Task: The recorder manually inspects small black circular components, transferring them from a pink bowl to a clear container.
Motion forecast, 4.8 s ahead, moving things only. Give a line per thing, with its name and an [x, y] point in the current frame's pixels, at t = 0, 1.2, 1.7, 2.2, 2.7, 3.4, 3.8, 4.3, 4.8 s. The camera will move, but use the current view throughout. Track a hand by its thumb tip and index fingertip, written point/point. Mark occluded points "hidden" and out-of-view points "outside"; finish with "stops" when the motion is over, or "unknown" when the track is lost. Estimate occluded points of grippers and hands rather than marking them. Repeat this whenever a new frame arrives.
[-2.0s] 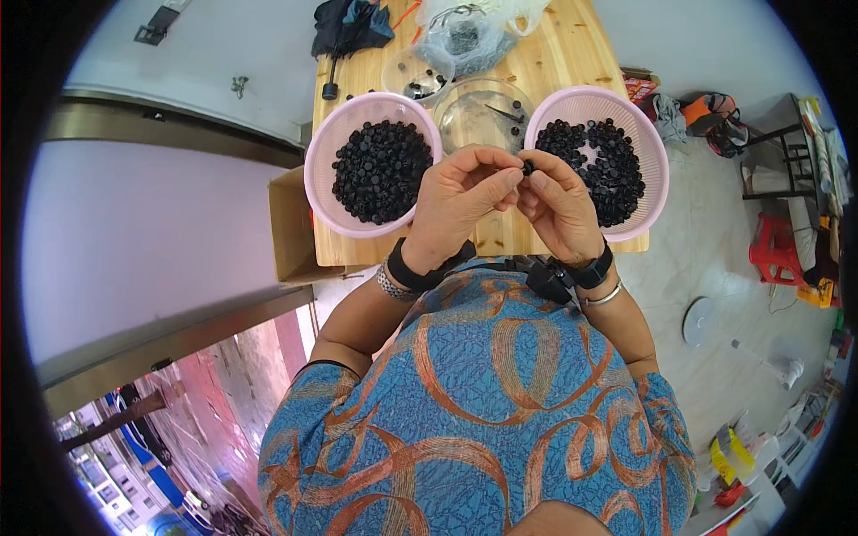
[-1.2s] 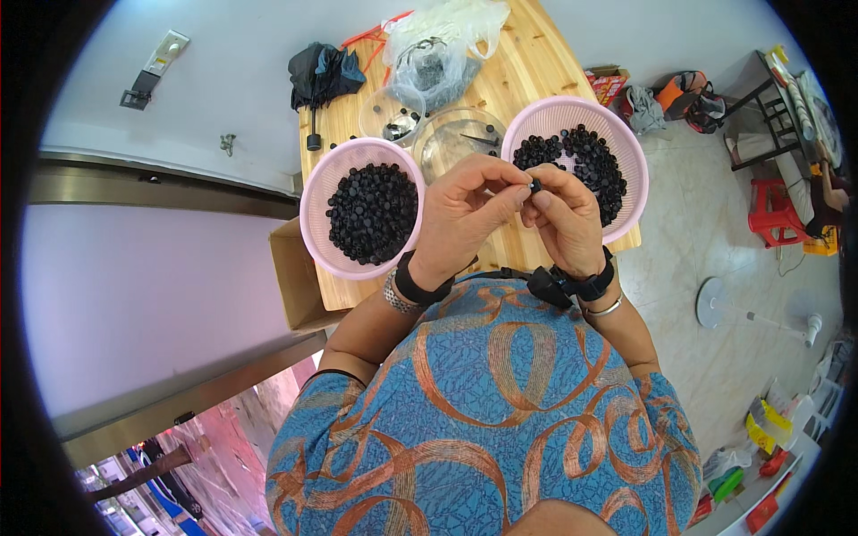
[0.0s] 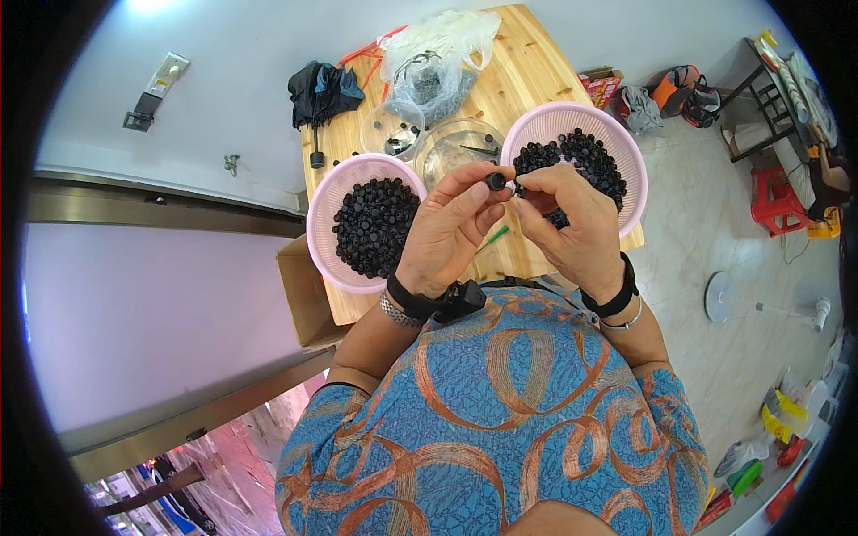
small black round cap: [495, 181] [497, 170] [503, 168] [506, 173] [508, 185] [515, 207] [511, 187] [501, 188] [504, 200]
left hand: [479, 190]/[489, 165] [475, 176]/[486, 158] [480, 173]/[489, 161] [485, 181]/[490, 167] [486, 187]/[494, 178] [492, 200]/[503, 201] [489, 186]/[502, 182] [477, 179]/[504, 174] [479, 187]/[499, 232]
right hand: [523, 203]/[529, 184] [519, 190]/[525, 171] [521, 191]/[530, 173] [525, 192]/[530, 174] [516, 196]/[522, 172] [514, 224]/[535, 202] [510, 206]/[530, 186] [504, 206]/[504, 177] [504, 218]/[509, 193]

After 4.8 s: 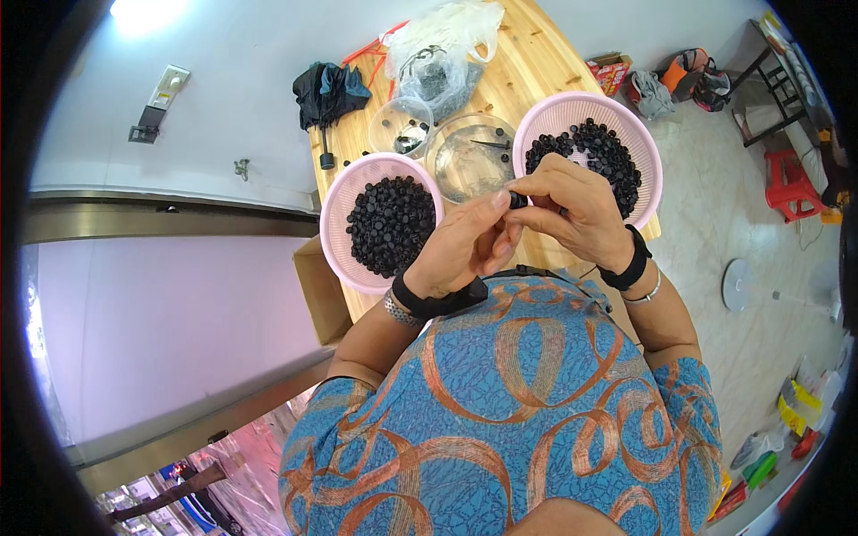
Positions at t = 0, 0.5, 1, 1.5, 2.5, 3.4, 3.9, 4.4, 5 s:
small black round cap: [516, 201] [521, 209] [515, 203] [511, 212] [503, 229] [493, 224] [486, 224] [479, 215] [481, 225]
left hand: [490, 188]/[512, 233] [501, 187]/[523, 240] [490, 188]/[506, 236] [494, 196]/[529, 208] [490, 233]/[498, 212] [484, 237]/[482, 213] [480, 238]/[484, 216] [466, 223]/[471, 207] [475, 240]/[477, 215]
right hand: [516, 219]/[521, 193] [516, 231]/[520, 198] [520, 215]/[512, 188] [520, 215]/[508, 188] [510, 248]/[506, 216] [487, 242]/[511, 223] [489, 221]/[496, 223] [470, 231]/[495, 216] [489, 219]/[483, 243]

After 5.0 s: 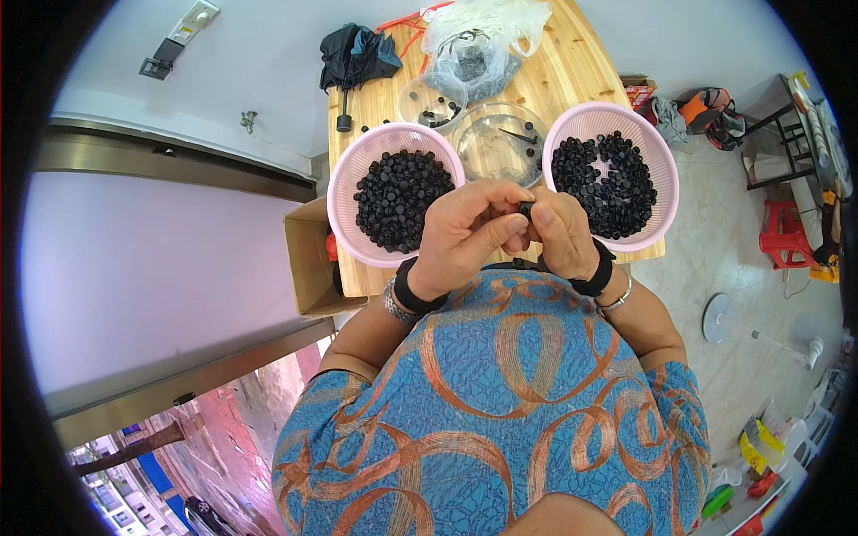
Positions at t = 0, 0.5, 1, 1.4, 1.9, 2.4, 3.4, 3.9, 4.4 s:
small black round cap: [526, 209] [507, 191] hidden hidden hidden hidden hidden hidden hidden
small black round cap: hidden hidden hidden hidden hidden [440, 102] [421, 154] [493, 163] [510, 175]
left hand: [518, 223]/[525, 198] [486, 184]/[507, 185] [396, 168]/[396, 148] [422, 103]/[426, 100] [433, 105]/[431, 104] [427, 101]/[438, 94] [408, 159]/[417, 146] [475, 170]/[486, 152] [493, 183]/[504, 163]
right hand: [536, 204]/[519, 228] [526, 198]/[522, 188] [528, 217]/[528, 207] [538, 234]/[538, 227] [559, 205]/[560, 199] [507, 163]/[506, 163] [484, 129]/[483, 132] [515, 155]/[511, 148] [527, 183]/[527, 172]

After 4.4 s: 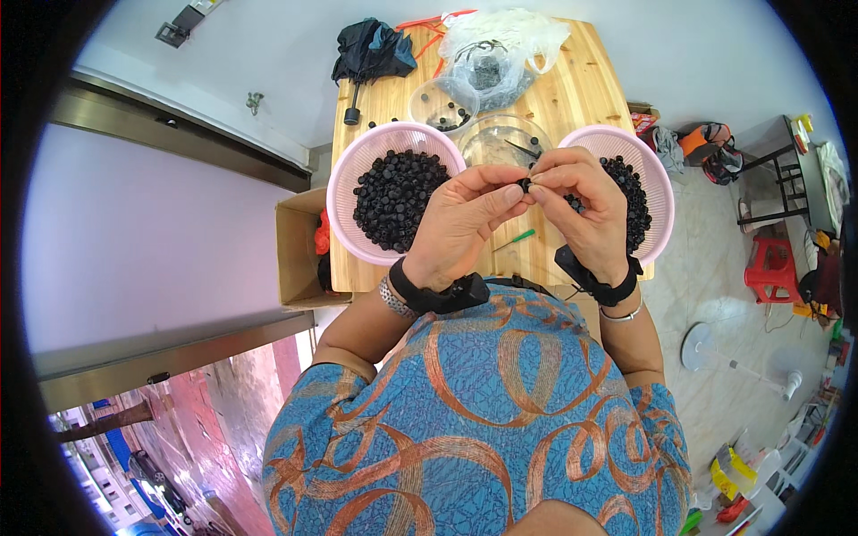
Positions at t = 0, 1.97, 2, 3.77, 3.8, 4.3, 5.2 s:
small black round cap: [524, 185] [576, 190] [576, 191] [568, 188] [570, 191] [590, 196] [579, 194]
small black plastic insert: [572, 202] [612, 222] [614, 223] [608, 193] [610, 194] [634, 195] [602, 206]
left hand: [507, 190]/[519, 172] [561, 188]/[571, 177] [561, 188]/[571, 177] [559, 195]/[569, 173] [560, 197]/[570, 175] [579, 203]/[591, 183] [567, 200]/[576, 176]
right hand: [539, 194]/[540, 184] [580, 210]/[590, 191] [581, 209]/[591, 190] [612, 207]/[609, 179] [614, 206]/[611, 180] [643, 205]/[632, 181] [602, 218]/[613, 198]

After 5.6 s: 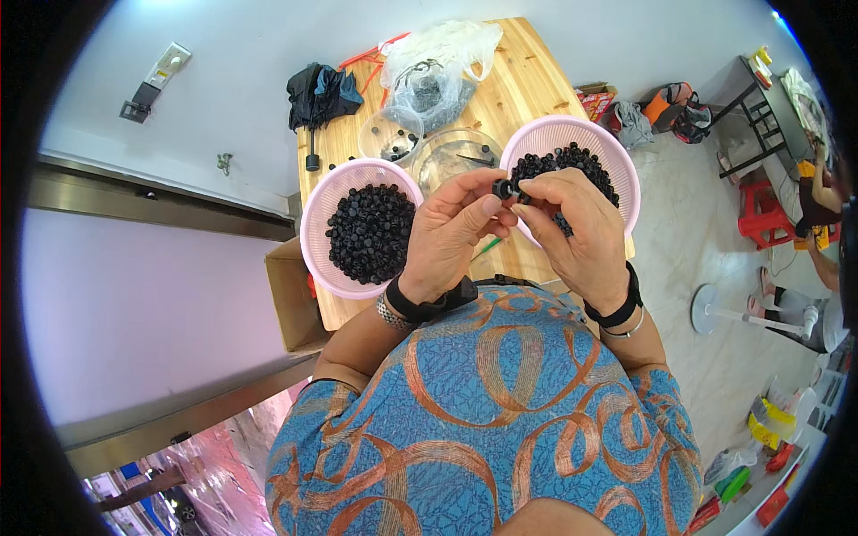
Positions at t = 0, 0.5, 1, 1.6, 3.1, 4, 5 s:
small black round cap: [501, 189] [500, 188] [509, 193] [512, 202] [520, 227] [496, 192] [473, 176]
left hand: [489, 202]/[500, 175] [489, 199]/[500, 173] [498, 206]/[502, 180] [500, 213]/[505, 190] [506, 234]/[519, 202] [485, 199]/[488, 169] [459, 187]/[467, 160]
right hand: [527, 211]/[535, 190] [525, 208]/[532, 189] [528, 210]/[536, 192] [530, 218]/[540, 203] [520, 247]/[536, 229] [499, 214]/[497, 186] [486, 203]/[481, 175]

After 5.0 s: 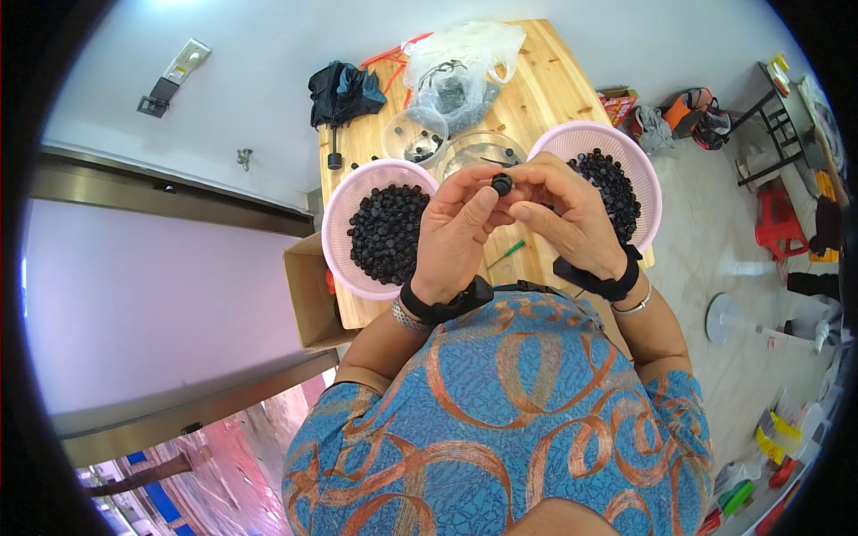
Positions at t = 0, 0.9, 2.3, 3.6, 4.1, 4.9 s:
small black round cap: [501, 184] [433, 225] hidden hidden hidden hidden
small black round cap: hidden hidden hidden [393, 199] [422, 202] [484, 180]
left hand: [487, 194]/[496, 167] [417, 221]/[419, 218] [430, 137]/[424, 135] [383, 206]/[389, 191] [408, 213]/[415, 196] [471, 182]/[480, 167]
right hand: [514, 211]/[509, 183] [438, 238]/[434, 223] [488, 181]/[490, 180] [471, 190]/[474, 189] [473, 161]/[470, 159] [493, 149]/[484, 142]

